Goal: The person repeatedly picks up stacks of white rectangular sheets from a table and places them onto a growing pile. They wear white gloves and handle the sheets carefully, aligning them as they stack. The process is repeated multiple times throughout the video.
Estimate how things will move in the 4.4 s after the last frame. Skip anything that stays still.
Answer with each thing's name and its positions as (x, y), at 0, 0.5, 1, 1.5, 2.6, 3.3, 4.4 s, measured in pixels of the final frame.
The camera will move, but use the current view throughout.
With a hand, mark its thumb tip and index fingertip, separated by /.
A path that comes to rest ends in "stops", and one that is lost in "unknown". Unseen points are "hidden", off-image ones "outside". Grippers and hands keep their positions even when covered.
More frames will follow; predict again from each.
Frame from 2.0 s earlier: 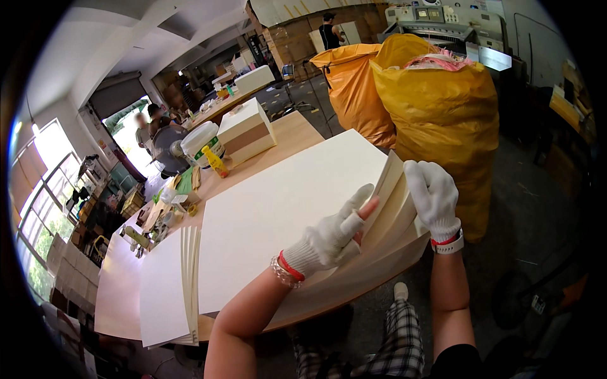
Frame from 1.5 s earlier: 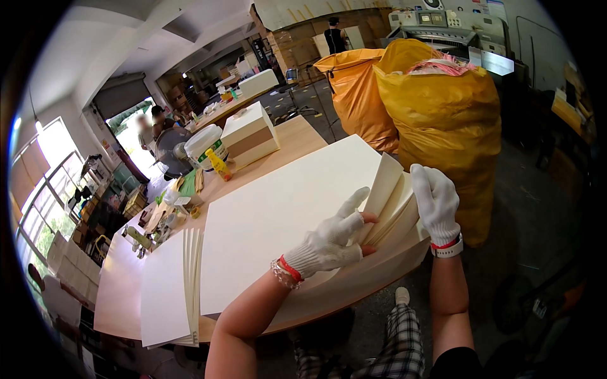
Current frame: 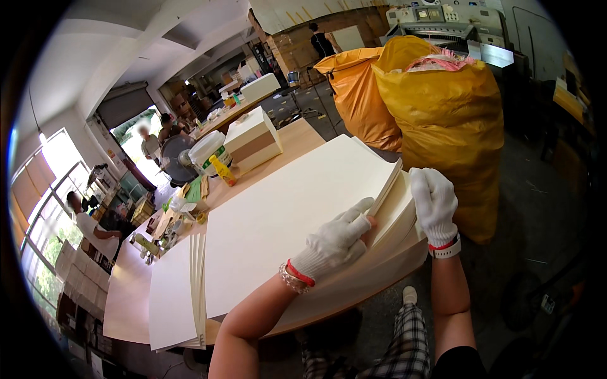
left hand: (362, 243)/(367, 226) (362, 245)/(367, 227) (371, 254)/(371, 227) (362, 245)/(374, 231) (364, 252)/(372, 228) (363, 245)/(369, 228) (366, 249)/(380, 220)
right hand: (412, 181)/(412, 172) (411, 183)/(411, 172) (415, 180)/(415, 170) (413, 181)/(412, 173) (417, 178)/(415, 181) stops

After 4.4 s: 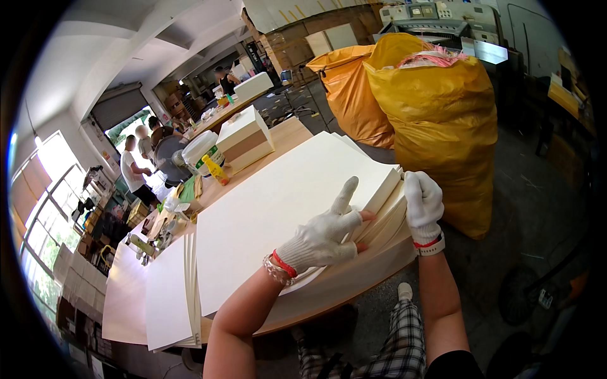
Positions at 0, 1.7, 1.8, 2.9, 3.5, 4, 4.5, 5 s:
left hand: (354, 245)/(368, 217) (348, 246)/(372, 222) (351, 241)/(369, 221) (354, 245)/(364, 225) (348, 245)/(374, 210) (342, 237)/(368, 222) (360, 251)/(366, 226) (350, 240)/(374, 204)
right hand: (406, 180)/(401, 177) (406, 186)/(406, 189) (406, 186)/(406, 189) (406, 184)/(406, 191) (417, 195)/(417, 191) (401, 189)/(400, 180) (406, 187)/(404, 185) (406, 186)/(404, 188)

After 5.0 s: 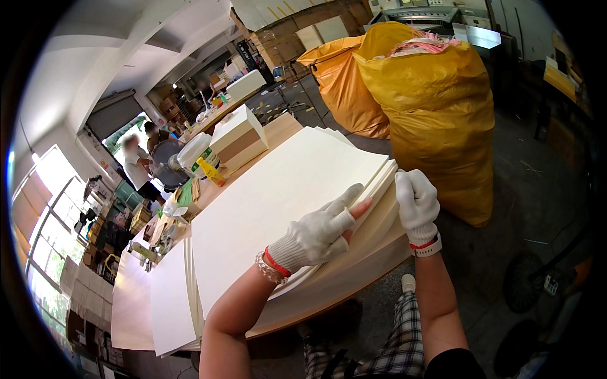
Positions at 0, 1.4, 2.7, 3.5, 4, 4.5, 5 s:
left hand: (344, 237)/(366, 199) (351, 241)/(347, 221) (340, 242)/(365, 219) (342, 241)/(353, 230) (345, 245)/(335, 235) (342, 236)/(356, 224) (358, 245)/(354, 225)

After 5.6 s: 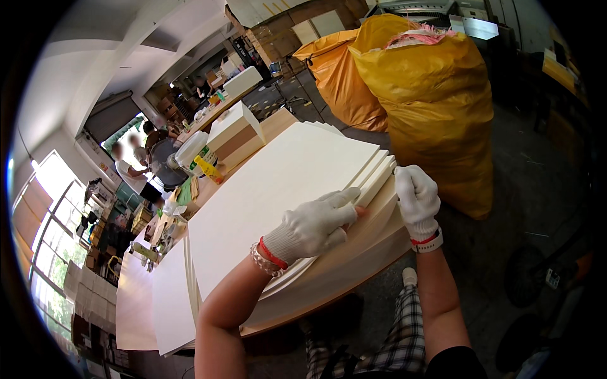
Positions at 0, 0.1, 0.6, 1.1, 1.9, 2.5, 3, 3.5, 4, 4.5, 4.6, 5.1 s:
batch of white paper sheets: (270, 204) (271, 203) (270, 204) (271, 203) (272, 203) (263, 203) (254, 216) (250, 208) (264, 227) (168, 297) (152, 299) (174, 299)
left hand: (339, 234)/(357, 214) (345, 240)/(356, 216) (342, 239)/(357, 218) (340, 238)/(338, 231) (339, 238)/(357, 217) (347, 240)/(365, 221) (282, 341)/(282, 328) (194, 243)/(222, 240) (225, 267)/(220, 242) (163, 348)/(157, 331) (154, 348)/(147, 335) (182, 328)/(187, 330)
right hand: (396, 175)/(394, 174) (397, 177)/(395, 173) (397, 178)/(397, 171) (397, 177)/(396, 174) (396, 177)/(395, 177) (425, 179)/(429, 157) (288, 252)/(276, 250) (263, 250)/(264, 247) (316, 284)/(324, 263) (221, 321)/(215, 307) (190, 309)/(186, 305) (201, 285)/(205, 284)

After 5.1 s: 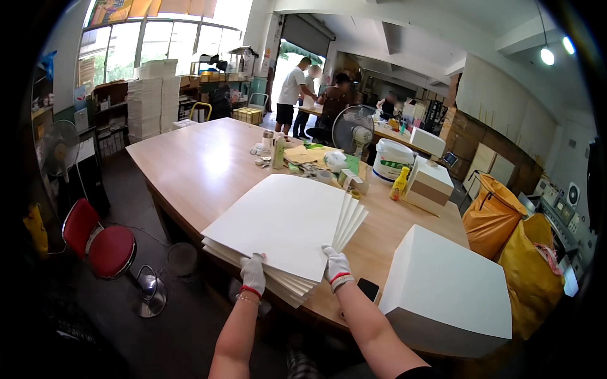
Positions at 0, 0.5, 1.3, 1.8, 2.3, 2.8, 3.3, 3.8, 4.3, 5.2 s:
left hand: (262, 252)/(256, 255) (259, 252)/(250, 251) (339, 304)/(340, 293) (480, 329)/(482, 325) (481, 328)/(481, 326) (480, 332)/(481, 319) (482, 329)/(493, 315) (479, 327)/(493, 317) stops
right hand: (327, 247)/(324, 248) (344, 331)/(334, 326) (501, 340)/(502, 331) (498, 335)/(498, 334) (515, 310)/(521, 302) (517, 310)/(524, 303) (517, 310)/(524, 303) (518, 309)/(522, 303) (517, 311)/(523, 304) (517, 314)/(520, 310)

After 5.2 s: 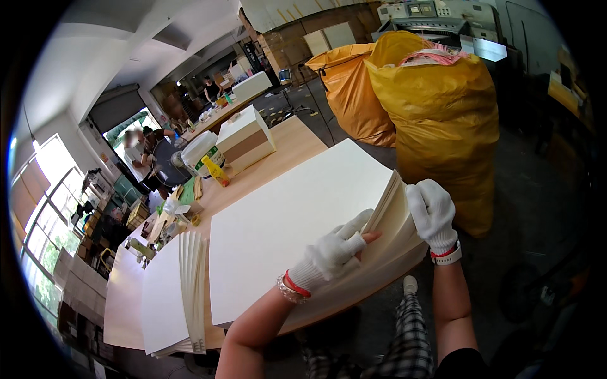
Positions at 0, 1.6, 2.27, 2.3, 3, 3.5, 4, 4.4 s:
left hand: (354, 253)/(373, 231) (359, 256)/(378, 232) (358, 251)/(377, 230) (358, 252)/(379, 229) (363, 247)/(380, 226) (349, 244)/(362, 233) (369, 257)/(361, 236) (370, 261)/(359, 236)
right hand: (408, 196)/(408, 187) (407, 191)/(407, 181) (406, 195)/(405, 186) (407, 195)/(406, 186) (431, 216)/(431, 209) (392, 198)/(387, 187) (412, 186)/(409, 180) (411, 189)/(410, 180)

